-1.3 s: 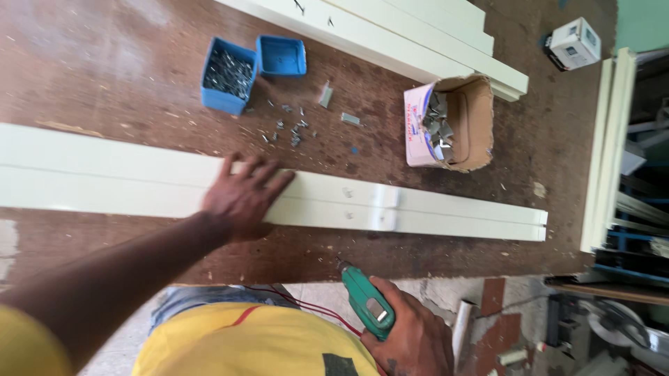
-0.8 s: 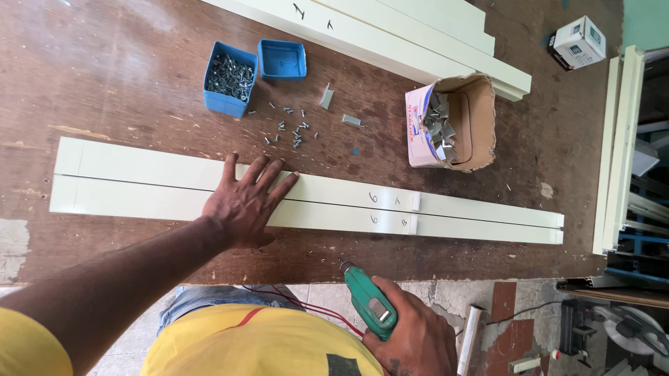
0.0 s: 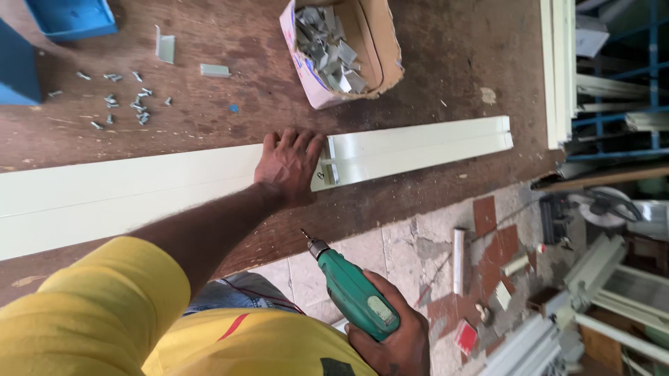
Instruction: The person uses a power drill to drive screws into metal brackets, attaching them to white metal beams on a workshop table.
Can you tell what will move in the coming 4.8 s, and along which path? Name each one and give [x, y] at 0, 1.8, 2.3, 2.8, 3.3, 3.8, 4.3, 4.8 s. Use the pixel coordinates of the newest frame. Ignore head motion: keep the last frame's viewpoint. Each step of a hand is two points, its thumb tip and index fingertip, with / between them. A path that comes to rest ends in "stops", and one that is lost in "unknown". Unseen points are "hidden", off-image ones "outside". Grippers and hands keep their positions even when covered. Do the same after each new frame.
green power drill: [355, 292] [391, 239] [388, 248] [370, 246] [359, 249] [353, 254] [371, 258] [361, 257]
white metal beam marked 6 T: [246, 167] hidden [75, 260] outside outside outside stops
white metal beam marked 6 B: [225, 191] hidden [62, 216] outside outside outside stops
small metal angle bracket: [215, 71] [215, 71] [215, 71] [215, 71] [215, 71] [215, 71] [215, 71] [258, 134]
right hand: [355, 327]/[366, 274] [407, 246]/[398, 216] [409, 255]/[398, 229] [377, 275]/[376, 222] [367, 275]/[368, 226] [358, 281]/[362, 231] [372, 283]/[377, 235] [357, 286]/[370, 234]

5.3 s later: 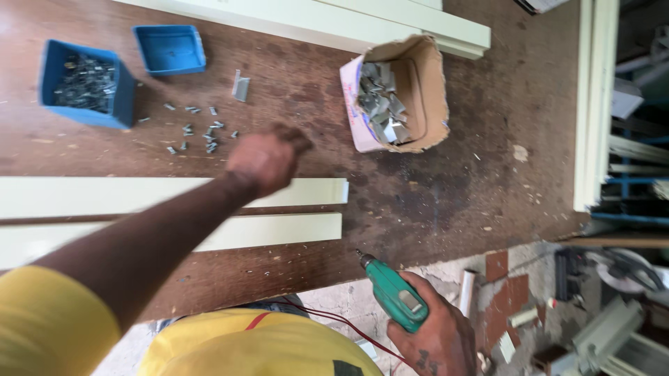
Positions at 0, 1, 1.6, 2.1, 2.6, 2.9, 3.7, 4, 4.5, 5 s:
green power drill: [395, 295] [395, 291] [397, 296] [420, 294] [420, 304] [449, 315] [435, 296] [422, 281] [396, 262] [393, 255]
small metal angle bracket: [344, 191] [344, 191] [344, 191] [344, 191] [344, 191] [344, 191] [331, 199] stops
small silver screw: hidden hidden hidden [338, 200] [343, 213] [373, 202] [358, 198] [345, 199] [331, 201] [329, 200]
left hand: [294, 160]/[309, 146] [207, 119]/[206, 117] [281, 153]/[284, 153] [329, 188]/[334, 201] [340, 202]/[339, 214] [331, 211]/[328, 181] [331, 215]/[328, 184] stops
right hand: [391, 321]/[405, 271] [399, 320]/[402, 266] [397, 325]/[402, 273] [418, 328]/[441, 272] [419, 339]/[440, 281] [436, 346]/[451, 295] [428, 327]/[447, 278] [415, 310]/[438, 260] [389, 291]/[407, 243] [390, 286]/[402, 231]

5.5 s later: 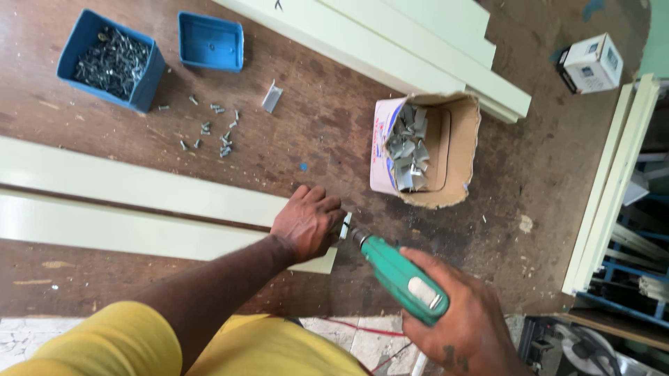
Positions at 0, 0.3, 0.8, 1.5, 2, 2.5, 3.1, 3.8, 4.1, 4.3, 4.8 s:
green power drill: [402, 277] [398, 273] [423, 283] [444, 348] [432, 352] [441, 348] [406, 315] [401, 294] [392, 288] [390, 288] [415, 327]
small metal angle bracket: [345, 225] [346, 223] [347, 221] [359, 230] [359, 230] [359, 230] [356, 224] [353, 219] [349, 216] [350, 216] [346, 229]
small silver screw: hidden hidden hidden hidden [359, 235] [372, 226] [357, 239] [352, 231] [345, 227] hidden hidden
left hand: [337, 235]/[342, 215] [336, 234]/[340, 216] [338, 233]/[340, 208] [330, 205]/[338, 196] [356, 222]/[362, 207] [348, 218]/[356, 194] [344, 238]/[348, 208] [340, 234]/[344, 208] [339, 231]/[342, 208] [340, 232]/[343, 209] [298, 189]/[311, 167]
right hand: [408, 312]/[409, 244] [404, 310]/[397, 239] [425, 323]/[427, 258] outside/[462, 324] outside/[451, 329] outside/[455, 325] [398, 347]/[420, 296] [411, 333]/[407, 264] [405, 333]/[393, 263] [401, 331]/[391, 260] [412, 360]/[428, 302]

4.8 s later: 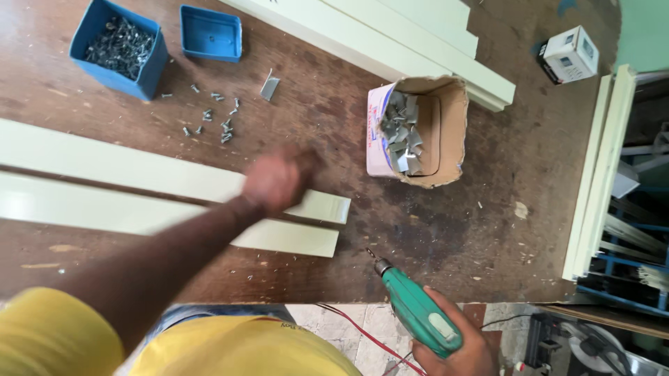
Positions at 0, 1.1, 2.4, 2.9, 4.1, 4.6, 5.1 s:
green power drill: [420, 311] [415, 322] [407, 326] [405, 325] [426, 344] [441, 364] [440, 362]
small metal angle bracket: [270, 87] [270, 87] [270, 87] [270, 87] hidden [338, 208] [346, 244]
small silver screw: hidden hidden [340, 217] [339, 217] [361, 213] [384, 236] [383, 238]
left hand: [304, 180]/[315, 159] [259, 93]/[262, 90] [327, 205]/[323, 218] [322, 211]/[323, 215] [296, 129]/[297, 86] [327, 217]/[328, 182] [333, 261]/[339, 227]
right hand: [418, 343]/[432, 287] [409, 350]/[426, 300] [399, 359]/[429, 301] [397, 360]/[427, 305] outside/[448, 320] outside/[451, 334] outside/[458, 338]

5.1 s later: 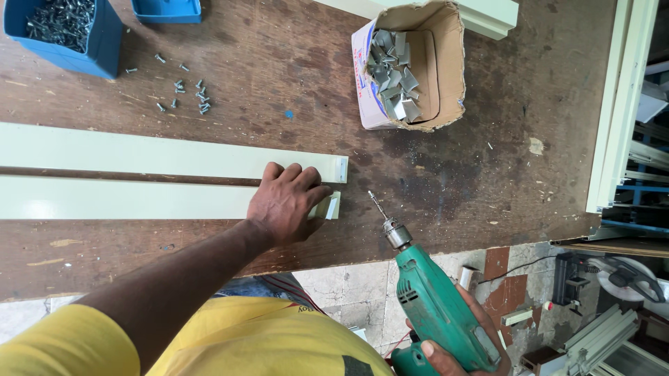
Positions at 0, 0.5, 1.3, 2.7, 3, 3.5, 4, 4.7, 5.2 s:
green power drill: [439, 309] [433, 306] [395, 280] [384, 248] [371, 250] [371, 247] [385, 248] [407, 297] [396, 300]
small silver screw: [371, 194] [364, 198] [329, 207] [320, 203] [319, 199] [321, 201] hidden hidden hidden
left hand: [322, 225]/[324, 189] [323, 223]/[325, 192] [320, 224]/[322, 196] [317, 225]/[320, 196] [307, 215]/[321, 195] [312, 215]/[320, 196] [319, 223]/[320, 197] [290, 191]/[294, 182] [283, 189]/[292, 193]
right hand: [433, 339]/[456, 284] [425, 335]/[450, 283] [390, 315]/[406, 257] [390, 286]/[386, 225] [387, 292]/[376, 221] [389, 291]/[370, 219] [399, 283]/[389, 215] [402, 331]/[427, 274] [389, 337]/[416, 275]

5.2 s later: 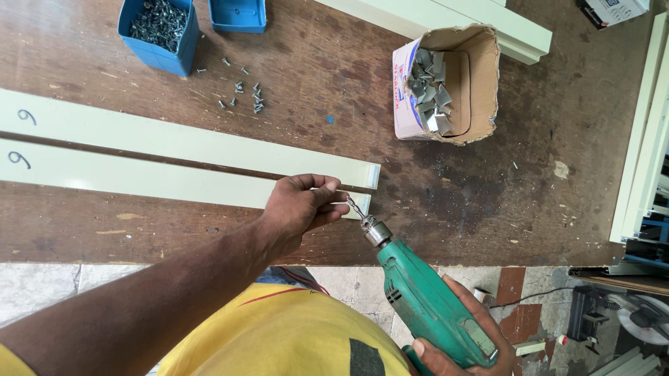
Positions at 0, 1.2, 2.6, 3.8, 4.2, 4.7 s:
green power drill: [431, 301] [414, 307] [421, 280] [418, 278] [408, 279] [410, 271]
small silver screw: [349, 198] [347, 211] [366, 214] [362, 214] stops
left hand: [329, 186]/[336, 190] [339, 220]/[347, 197] [354, 222]/[358, 199] [354, 223]/[356, 196] [349, 217]/[356, 197] [346, 218]/[356, 201]
right hand: [424, 334]/[451, 279] [403, 336]/[434, 280] [419, 312]/[430, 249] [419, 310]/[424, 247] [414, 319]/[412, 247] [411, 311]/[410, 240]

